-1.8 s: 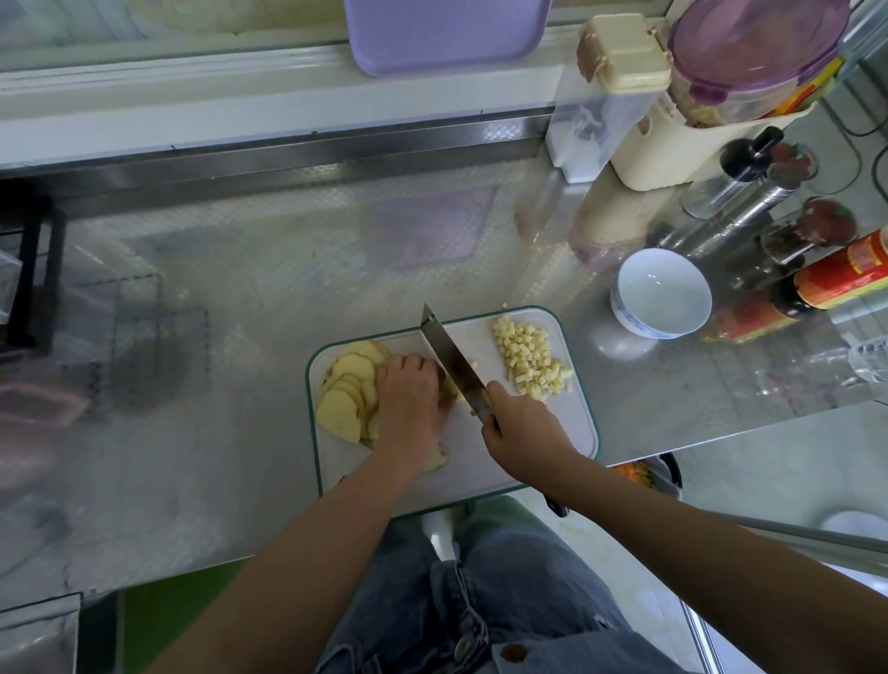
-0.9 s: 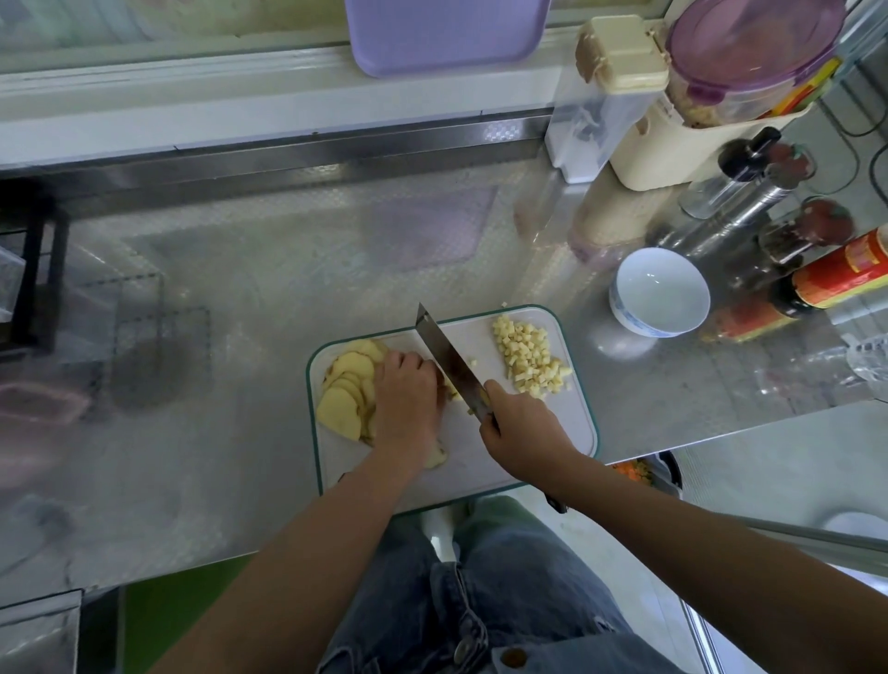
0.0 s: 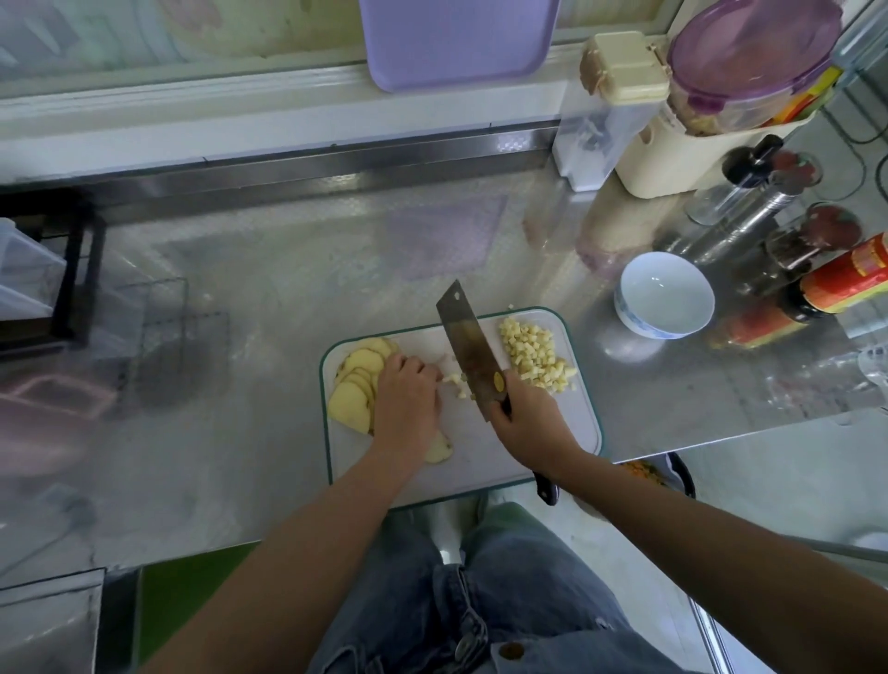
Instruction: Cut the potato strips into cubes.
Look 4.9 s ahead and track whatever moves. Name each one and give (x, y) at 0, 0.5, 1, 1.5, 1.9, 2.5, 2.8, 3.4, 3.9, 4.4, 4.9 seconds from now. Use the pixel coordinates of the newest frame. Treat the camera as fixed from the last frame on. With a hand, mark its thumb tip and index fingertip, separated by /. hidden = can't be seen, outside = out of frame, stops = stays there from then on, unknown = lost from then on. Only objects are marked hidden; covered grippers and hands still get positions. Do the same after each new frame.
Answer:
cleaver with black handle: (486, 375) (530, 370) (574, 368) (516, 350) (496, 384) (486, 400) (479, 409) (437, 379) (452, 387) (466, 387) (481, 379)
large half-round potato slice: (348, 406) (348, 406) (348, 406) (348, 406) (348, 406) (348, 406) (348, 406) (348, 406) (352, 398) (356, 390) (360, 382)
left hand: (432, 381)/(438, 372) (436, 390)/(441, 376) (536, 391)/(514, 348) (511, 324)/(527, 352) (467, 353)/(487, 363) (453, 362)/(473, 366) (449, 365)/(466, 378) (416, 361)/(428, 382) (382, 382)/(386, 375) (384, 397)/(381, 375) (357, 388)/(348, 355)
right hand: (489, 395)/(495, 398) (535, 390)/(547, 397) (566, 384)/(566, 381) (543, 390)/(541, 367) (519, 393)/(488, 362) (506, 366)/(494, 340) (491, 363)/(482, 336) (446, 436)/(444, 370) (467, 399)/(480, 419) (484, 401)/(493, 417) (500, 395)/(506, 412)

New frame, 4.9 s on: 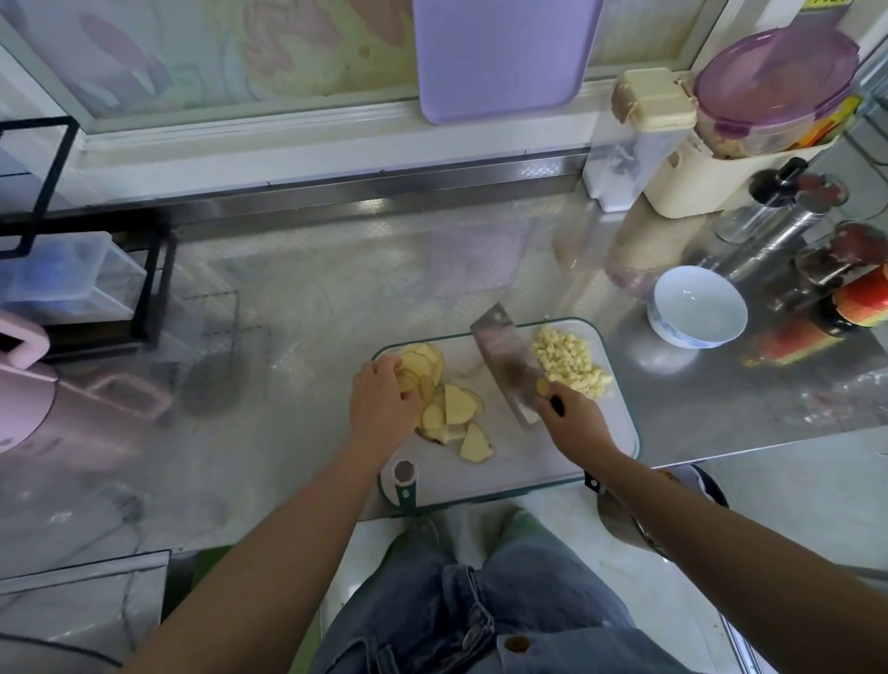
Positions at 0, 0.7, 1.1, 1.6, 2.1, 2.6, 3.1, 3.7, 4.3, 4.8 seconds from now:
cleaver with black handle: (522, 382) (502, 374) (503, 373) (552, 372) (555, 380) (549, 371) (545, 380) (534, 385) (550, 385) (543, 394)
large half-round potato slice: (407, 384) (400, 391) (407, 388) (495, 391) (500, 398) (484, 371) (444, 381) stops
left hand: (405, 388)/(396, 358) (402, 407)/(395, 377) (402, 376)/(398, 369) (479, 379)/(473, 376) (493, 386)/(477, 372) (470, 371)/(467, 369) (433, 375)/(421, 365) (499, 403)/(492, 380) (505, 385)/(494, 377) (504, 388)/(499, 381)
right hand: (539, 398)/(547, 413) (510, 384)/(509, 396) (512, 387)/(512, 395) (563, 397)/(563, 401) (571, 400)/(576, 407) (566, 394)/(570, 400) (557, 404)/(572, 411) (546, 413)/(552, 411) (562, 404)/(566, 399) (554, 414)/(553, 400)

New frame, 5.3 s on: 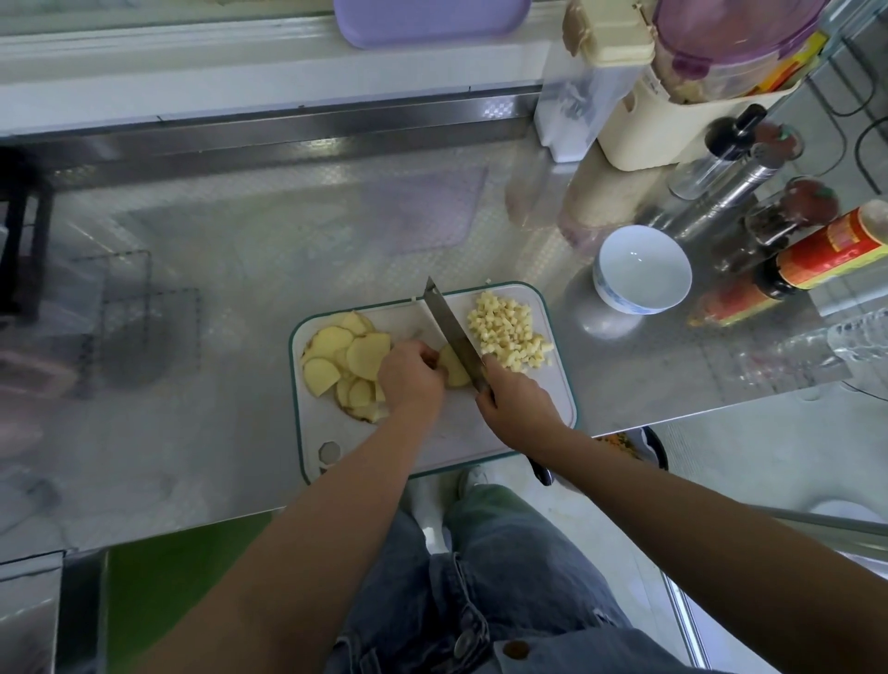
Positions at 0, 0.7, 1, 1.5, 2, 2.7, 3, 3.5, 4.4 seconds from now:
left hand: (439, 364)/(435, 353) (438, 364)/(436, 355) (439, 365)/(435, 355) (440, 361)/(436, 367) (439, 361)/(437, 369) (430, 365)/(435, 371) (432, 363)/(435, 369) (431, 362)/(433, 370) (432, 368)/(436, 379)
right hand: (480, 386)/(483, 378) (486, 393)/(486, 382) (482, 387)/(485, 381) (487, 389)/(490, 389) (476, 384)/(483, 389) (479, 391)/(488, 401) (475, 386)/(484, 392) (478, 394)/(487, 402) (479, 396)/(488, 402)

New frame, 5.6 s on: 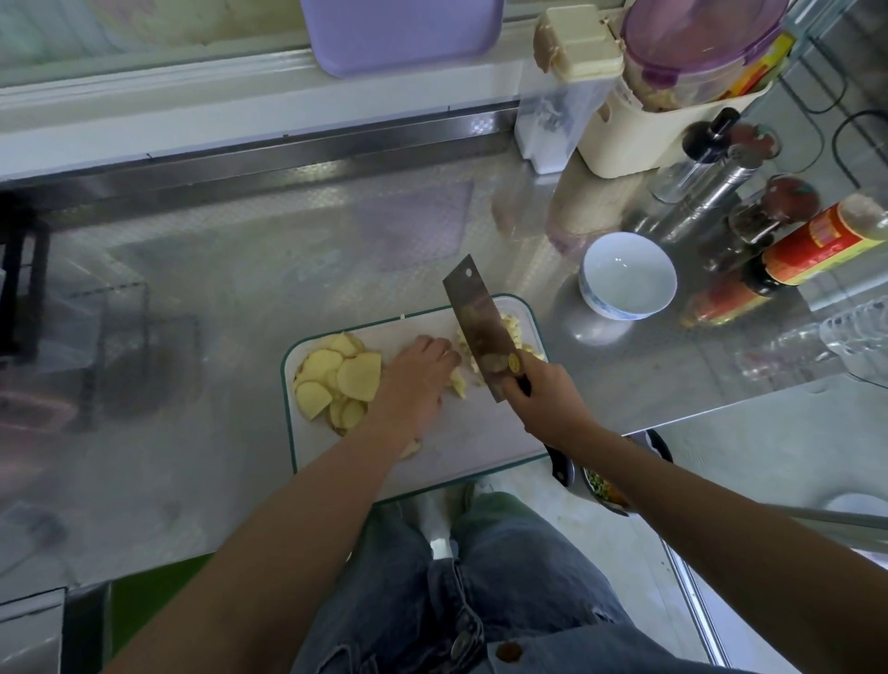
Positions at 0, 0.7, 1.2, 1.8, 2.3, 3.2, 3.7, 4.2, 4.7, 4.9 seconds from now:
cleaver with black handle: (490, 350) (469, 367) (465, 373) (462, 365) (457, 377) (452, 383) (453, 378) (446, 385) stops
small stack of potato slices: (455, 378) (444, 381) (440, 387) (439, 389) (438, 388) (437, 394) (437, 391) (436, 400) stops
left hand: (436, 384)/(459, 354) (446, 397)/(432, 374) (445, 401)/(432, 374) (447, 409)/(431, 385) (430, 397)/(432, 399) (431, 392)/(439, 392) (426, 397)/(428, 393) (426, 394)/(433, 391) (421, 396)/(425, 399) (428, 391)/(430, 389)
right hand: (503, 371)/(507, 384) (483, 388)/(499, 397) (488, 397)/(494, 396) (477, 388)/(489, 395) (478, 402)/(486, 404) (470, 409)/(476, 410) (470, 398)/(478, 403) (466, 412)/(473, 411) (465, 404)/(474, 408) (464, 411)/(473, 414)

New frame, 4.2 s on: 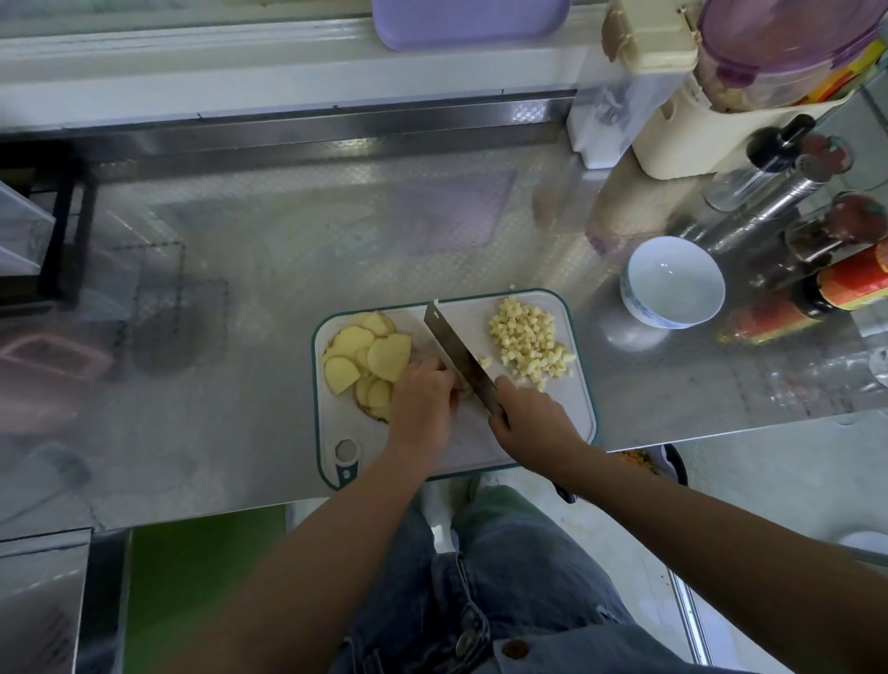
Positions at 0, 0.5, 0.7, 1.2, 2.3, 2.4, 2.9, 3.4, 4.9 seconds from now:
cleaver with black handle: (475, 375) (476, 372) (474, 378) (478, 363) (483, 366) (477, 378) (465, 403) (495, 372) (560, 335)
left hand: (454, 382)/(460, 380) (448, 383)/(452, 387) (456, 379)/(457, 377) (457, 382)/(455, 380) (441, 382)/(440, 381) (431, 379)/(429, 379) (428, 384)/(425, 378) (429, 387)/(429, 380) (475, 307)/(479, 302)
right hand: (492, 404)/(499, 404) (493, 396)/(502, 400) (491, 402)/(500, 407) (488, 389)/(498, 396) (494, 388)/(500, 393) (489, 399)/(497, 405) (473, 423)/(483, 428) (506, 393)/(512, 396) (563, 356)/(563, 358)

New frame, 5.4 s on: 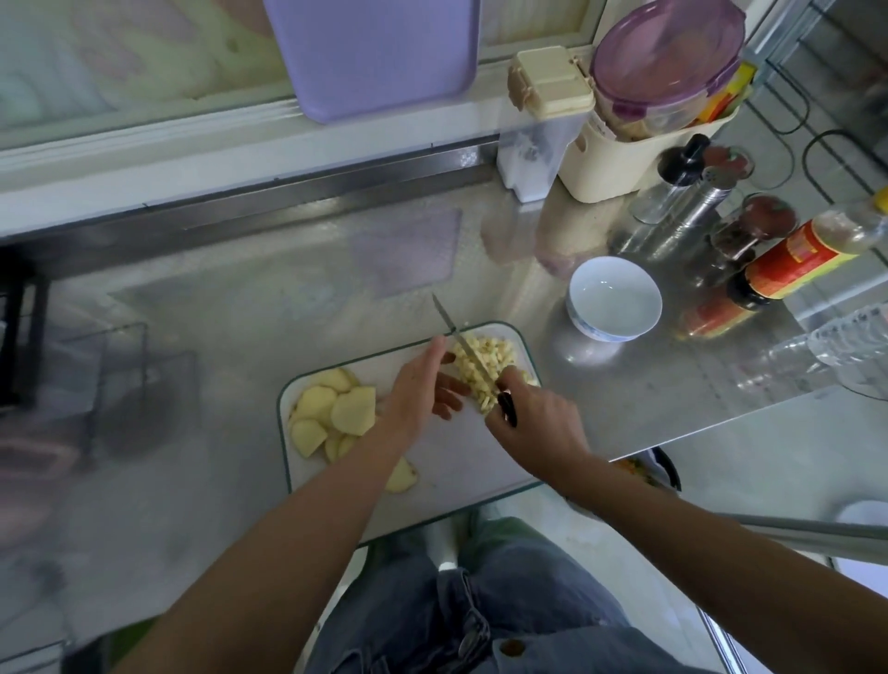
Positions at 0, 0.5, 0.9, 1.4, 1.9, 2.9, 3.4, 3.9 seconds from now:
cleaver with black handle: (481, 370) (436, 427) (422, 439) (429, 424) (431, 430) (405, 427) (412, 431) (394, 438)
rectangular potato piece: hidden (435, 405) (425, 415) (433, 399) (438, 407) (403, 405) (414, 407) (405, 404)
left hand: (442, 339)/(462, 365) (398, 391)/(408, 410) (390, 397)/(392, 409) (398, 377)/(401, 391) (404, 380)/(403, 395) (367, 394)/(377, 407) (378, 397)/(381, 412) (357, 399)/(358, 418)
right hand: (490, 402)/(502, 389) (479, 396)/(470, 385) (440, 403)/(425, 396) (465, 377)/(430, 355) (468, 371)/(441, 339) (472, 395)/(456, 390) (416, 417)/(411, 387) (415, 415)/(408, 394)

